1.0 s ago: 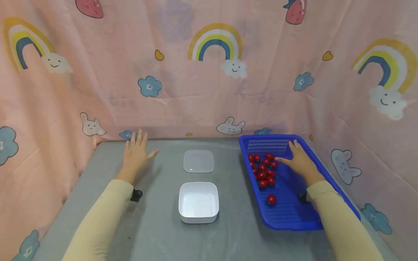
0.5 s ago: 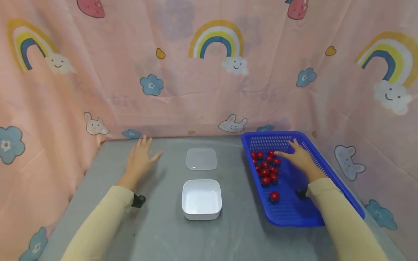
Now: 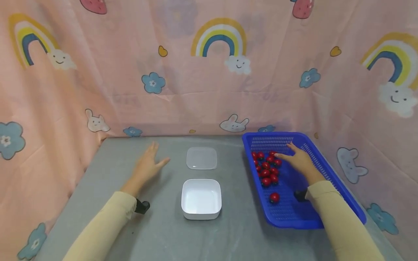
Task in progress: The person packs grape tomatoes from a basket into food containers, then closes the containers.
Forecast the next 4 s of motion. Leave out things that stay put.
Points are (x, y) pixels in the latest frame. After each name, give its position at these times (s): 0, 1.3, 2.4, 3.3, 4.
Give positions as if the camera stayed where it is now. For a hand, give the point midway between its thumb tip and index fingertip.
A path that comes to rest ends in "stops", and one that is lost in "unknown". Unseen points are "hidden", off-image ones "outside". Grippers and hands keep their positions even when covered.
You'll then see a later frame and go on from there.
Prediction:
left hand: (169, 150) (185, 166) (194, 179) stops
right hand: (287, 148) (286, 151) (286, 153) (285, 156) (282, 159)

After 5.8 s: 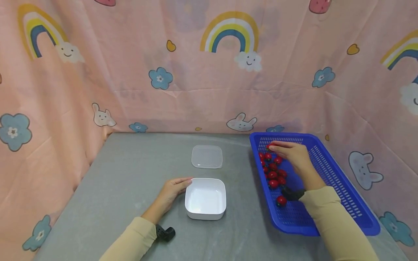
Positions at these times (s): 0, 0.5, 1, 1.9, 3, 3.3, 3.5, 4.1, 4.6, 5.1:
red grape tomato: (270, 146) (261, 146) (258, 146) (245, 151) (223, 161) (218, 164) (215, 167) (203, 182) (200, 187) (197, 189)
right hand: (277, 144) (268, 143) (263, 142) (251, 147) (230, 157) (225, 160) (221, 163) (208, 178) (206, 184) (201, 185)

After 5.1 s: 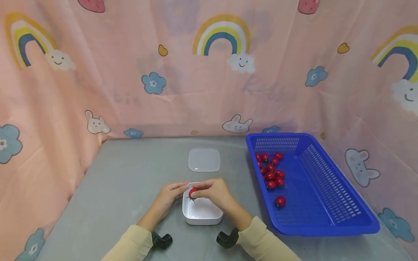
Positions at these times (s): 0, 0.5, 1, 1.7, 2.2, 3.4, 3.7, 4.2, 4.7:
right hand: (198, 189) (196, 191) (197, 191) (196, 192) (196, 197) (197, 196) (197, 195) (202, 184) (206, 179)

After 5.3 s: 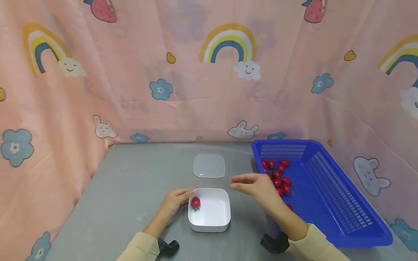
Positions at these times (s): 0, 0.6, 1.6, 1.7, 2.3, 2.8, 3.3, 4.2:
right hand: (236, 180) (266, 159) (287, 149) (288, 149) (291, 152) (294, 154) (292, 157) (289, 160)

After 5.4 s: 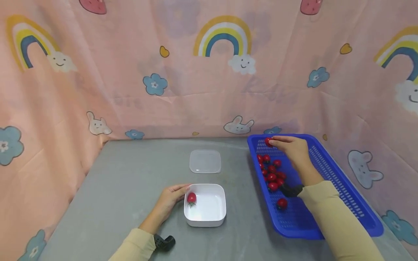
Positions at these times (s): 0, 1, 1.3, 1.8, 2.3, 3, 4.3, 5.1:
red grape tomato: (269, 141) (226, 159) (218, 163) (210, 171) (204, 178) (200, 189) (197, 193) (199, 196)
right hand: (277, 138) (234, 156) (226, 159) (219, 167) (212, 175) (207, 186) (202, 192) (204, 196)

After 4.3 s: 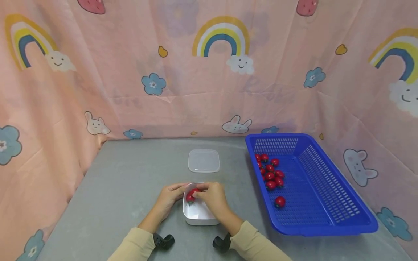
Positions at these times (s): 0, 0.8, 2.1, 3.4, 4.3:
right hand: (201, 191) (203, 195) (227, 157) (277, 143) (284, 149)

